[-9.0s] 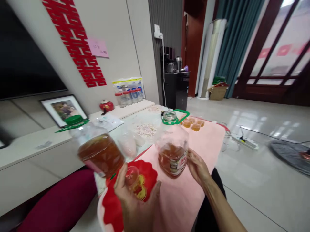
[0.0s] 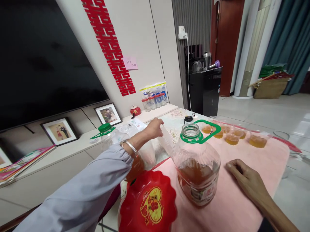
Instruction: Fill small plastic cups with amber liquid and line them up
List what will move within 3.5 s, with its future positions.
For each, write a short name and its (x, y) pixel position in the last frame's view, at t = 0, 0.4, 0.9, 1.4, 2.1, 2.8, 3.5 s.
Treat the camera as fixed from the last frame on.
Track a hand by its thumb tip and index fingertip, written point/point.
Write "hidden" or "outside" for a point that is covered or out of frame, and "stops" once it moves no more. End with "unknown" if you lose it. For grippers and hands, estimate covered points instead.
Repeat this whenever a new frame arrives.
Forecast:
stack of clear plastic cups: (166, 140) (162, 147) (160, 149) stops
small empty clear plastic cup: hidden hidden hidden hidden (150, 134) (150, 186) (144, 188)
left hand: (163, 134)/(163, 126) (160, 142)/(161, 139) (158, 143)/(156, 143) (158, 144)/(155, 142) (153, 134)/(153, 134) (148, 192)/(145, 199) (168, 206)/(166, 179)

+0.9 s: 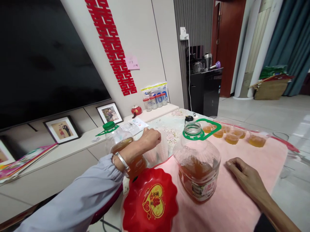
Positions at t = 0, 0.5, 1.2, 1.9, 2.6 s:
small empty clear plastic cup: hidden hidden (152, 133) (152, 182) (147, 184)
left hand: (160, 142)/(158, 142) (159, 142)/(157, 141) (155, 132)/(155, 132) (150, 188)/(147, 195) (170, 201)/(167, 175)

